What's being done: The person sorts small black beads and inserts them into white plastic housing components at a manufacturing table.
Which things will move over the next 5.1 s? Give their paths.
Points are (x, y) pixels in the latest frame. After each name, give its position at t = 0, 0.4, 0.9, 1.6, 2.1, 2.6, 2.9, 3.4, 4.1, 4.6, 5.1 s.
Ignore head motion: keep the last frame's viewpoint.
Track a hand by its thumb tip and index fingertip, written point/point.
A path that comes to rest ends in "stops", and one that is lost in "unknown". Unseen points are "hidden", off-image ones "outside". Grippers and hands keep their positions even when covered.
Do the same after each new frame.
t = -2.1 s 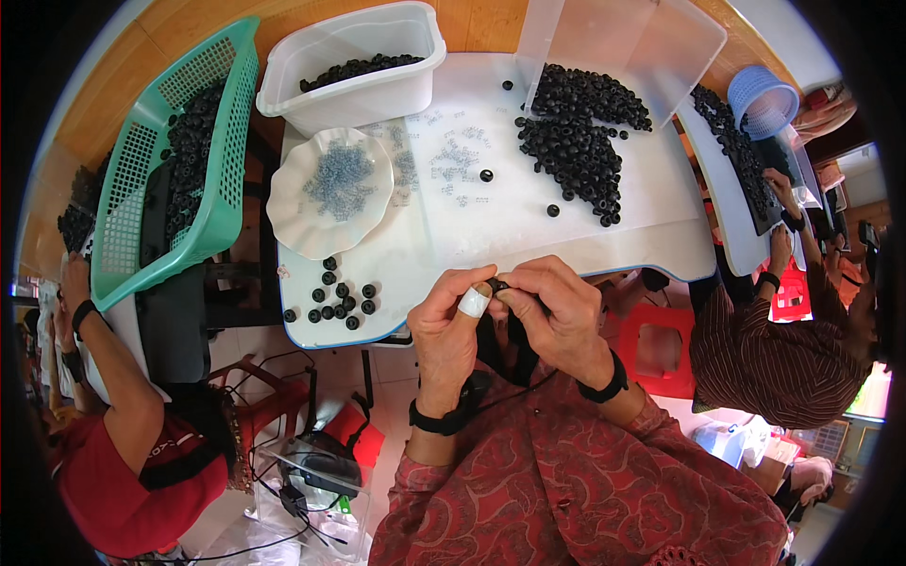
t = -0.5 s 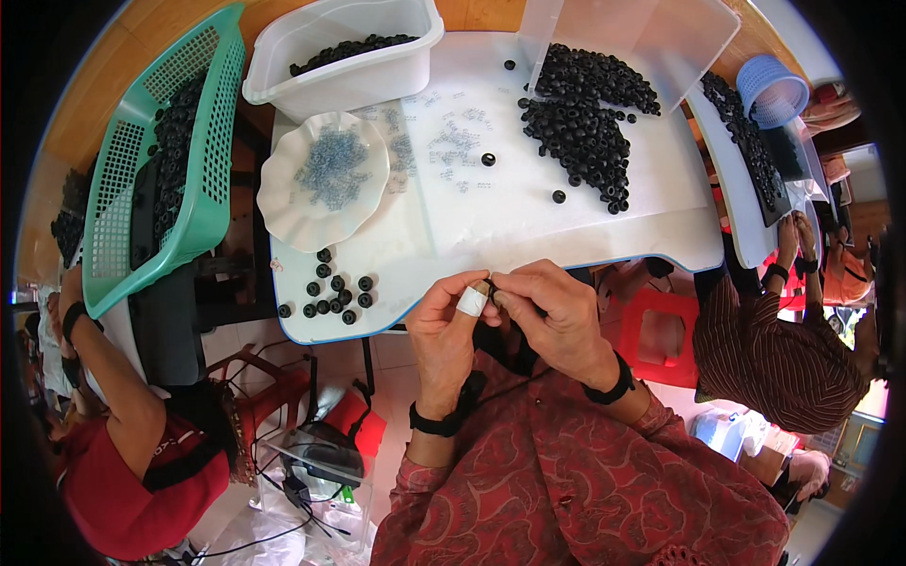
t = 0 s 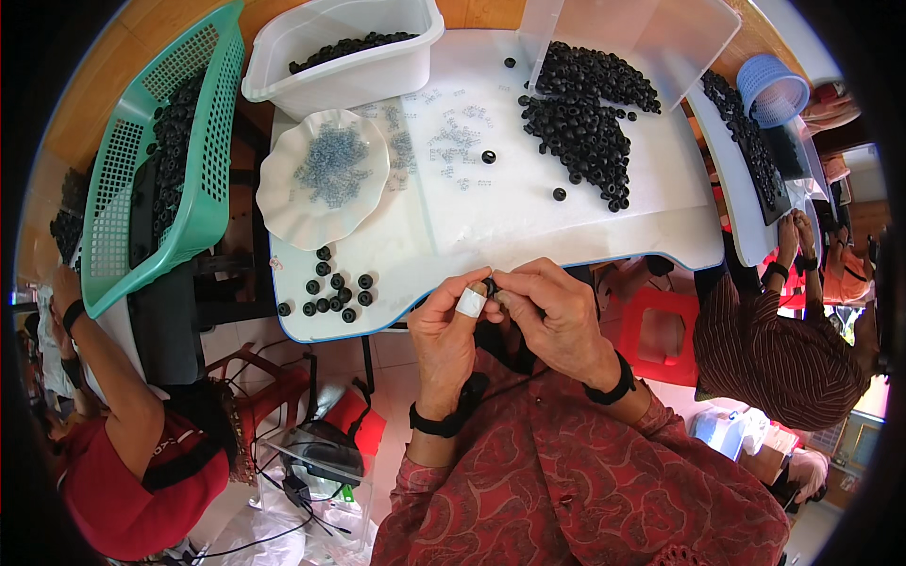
left hand: (477, 287)/(483, 270) (480, 292)/(483, 273) (469, 292)/(474, 274) (457, 262)/(459, 246) (454, 257)/(458, 242) (460, 269)/(466, 249) (462, 273)/(470, 252) (468, 276)/(477, 255) (479, 279)/(487, 258) stops
right hand: (508, 293)/(501, 276) (503, 295)/(499, 282) (489, 291)/(490, 281) (481, 257)/(477, 256) (483, 256)/(475, 255) (477, 268)/(479, 261) (478, 266)/(482, 264) (483, 272)/(489, 273) (492, 275)/(496, 273) (498, 277)/(499, 271) (502, 278)/(506, 270)

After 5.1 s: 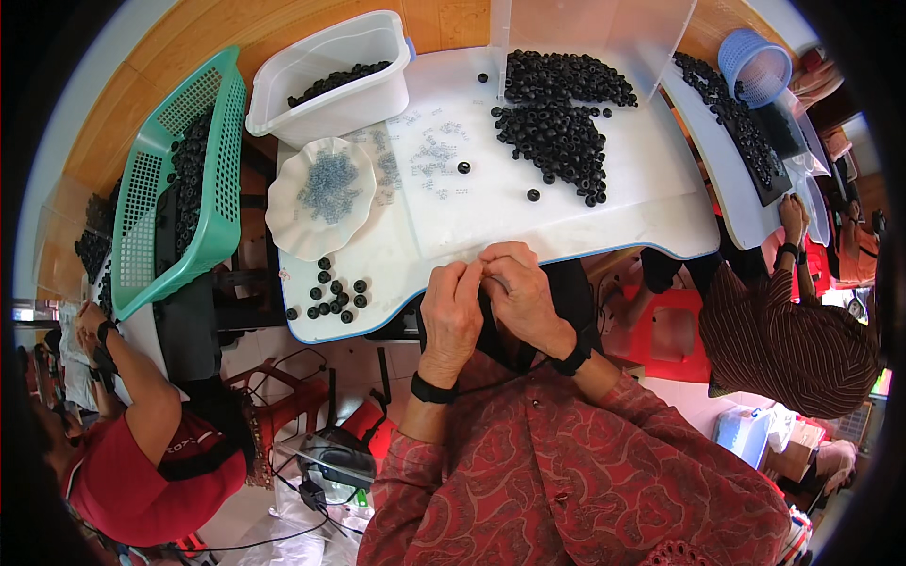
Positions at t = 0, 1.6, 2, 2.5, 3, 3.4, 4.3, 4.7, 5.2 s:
right hand: (488, 279)/(490, 271) (468, 279)/(451, 263) (500, 272)/(494, 259) (495, 277)/(489, 264) (454, 287)/(435, 264) (455, 281)/(440, 273) (484, 275)/(481, 265) stops

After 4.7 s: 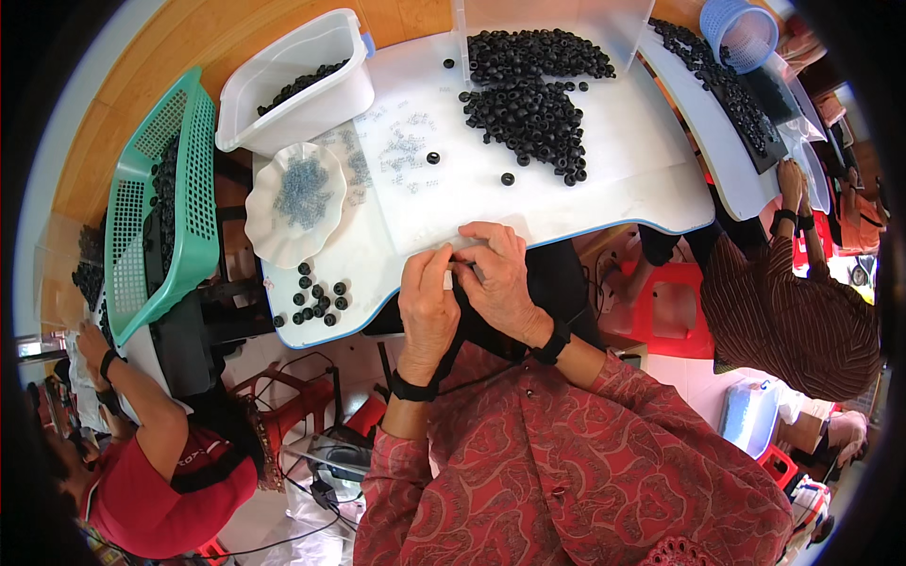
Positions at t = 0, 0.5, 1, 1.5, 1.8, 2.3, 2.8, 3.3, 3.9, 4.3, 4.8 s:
small black plastic bead: (453, 260) (453, 264) (449, 264) (445, 262) (446, 268) (446, 272) (449, 276) (445, 276) (443, 278) (441, 273) hidden
left hand: (444, 269)/(446, 246) (445, 266)/(448, 247) (443, 268)/(445, 249) (447, 278)/(439, 249) (448, 282)/(438, 252) (447, 285)/(441, 257) (450, 289)/(443, 263) (445, 289)/(439, 262) (437, 290)/(438, 264) (433, 283)/(436, 259) (425, 262)/(433, 239)
right hand: (464, 268)/(462, 258) (464, 268)/(463, 257) (462, 268)/(462, 254) (463, 267)/(458, 255) (464, 273)/(459, 263) (464, 277)/(461, 267) (464, 280)/(469, 264) (462, 280)/(461, 272) (457, 283)/(455, 274) (453, 278)/(454, 269) (446, 253)/(449, 247)

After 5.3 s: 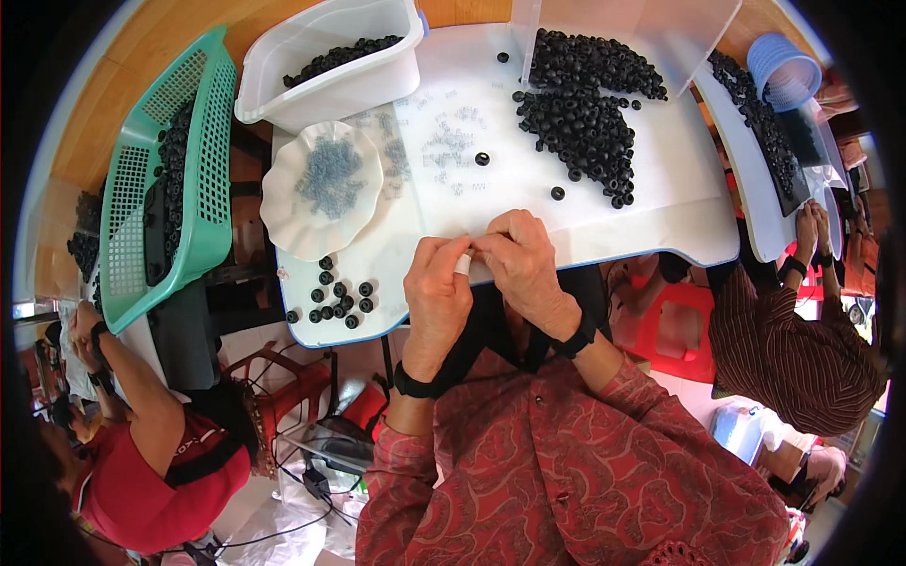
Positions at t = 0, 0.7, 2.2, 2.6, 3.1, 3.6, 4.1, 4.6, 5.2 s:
small black plastic bead: hidden hidden hidden hidden hidden (472, 242) (470, 253) (470, 268) (476, 272)
left hand: (453, 261)/(467, 235) (485, 266)/(479, 244) (486, 275)/(483, 257) (473, 262)/(480, 235) (461, 257)/(474, 227) (459, 256)/(469, 229) (459, 264)/(461, 237) (458, 277)/(460, 251) (463, 279)/(470, 259)
right hand: (482, 249)/(484, 247) (458, 245)/(444, 229) (454, 257)/(443, 257) (494, 243)/(489, 221) (485, 250)/(484, 242) (483, 250)/(485, 242) (485, 263)/(486, 250) (490, 277)/(486, 265) (489, 277)/(496, 260)

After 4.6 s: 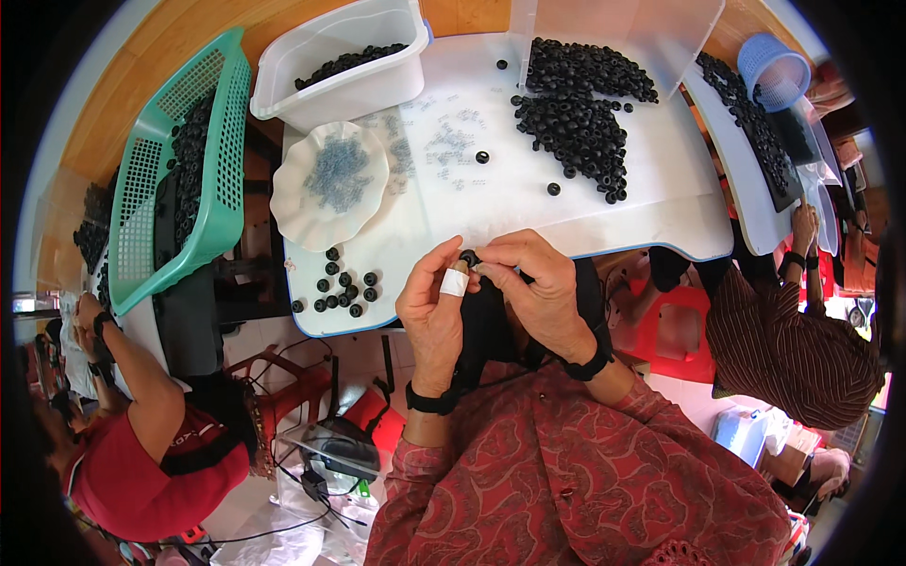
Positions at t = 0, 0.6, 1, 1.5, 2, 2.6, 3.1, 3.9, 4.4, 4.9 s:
small black plastic bead: (469, 258) (475, 262) (473, 250) (470, 238) (470, 241) (473, 240) hidden hidden hidden hidden
left hand: (457, 267)/(459, 242) (462, 269)/(469, 250) (462, 244)/(468, 226) (458, 244)/(464, 226) unknown
right hand: (488, 266)/(484, 254) (487, 267)/(494, 250) (481, 239)/(481, 224) (481, 241)/(485, 225) (485, 247)/(483, 237) (492, 249)/(488, 237) (491, 242)/(492, 237) (489, 242)/(494, 239) (490, 240)/(492, 236) (493, 230)/(487, 214)

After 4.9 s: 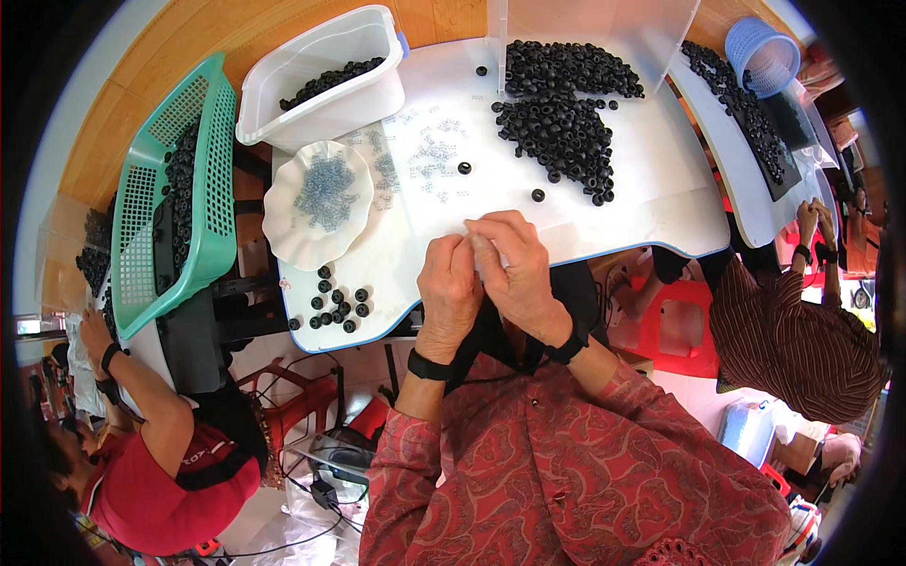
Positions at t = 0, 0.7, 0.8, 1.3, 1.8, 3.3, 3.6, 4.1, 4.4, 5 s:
left hand: (470, 258)/(472, 237) (487, 269)/(481, 250) (485, 270)/(480, 252) (473, 261)/(478, 237) (469, 250)/(475, 232) (477, 261)/(456, 249) (477, 263)/(469, 252) (471, 259)/(474, 241) (461, 254)/(475, 231) (459, 245)/(472, 227)
right hand: (480, 241)/(472, 226) (457, 250)/(443, 256) (456, 252)/(442, 258) (473, 236)/(452, 230) (506, 239)/(504, 227) (439, 257)/(425, 243) (451, 257)/(435, 244) (479, 238)/(465, 219) (493, 253)/(488, 234) (477, 244)/(482, 239)

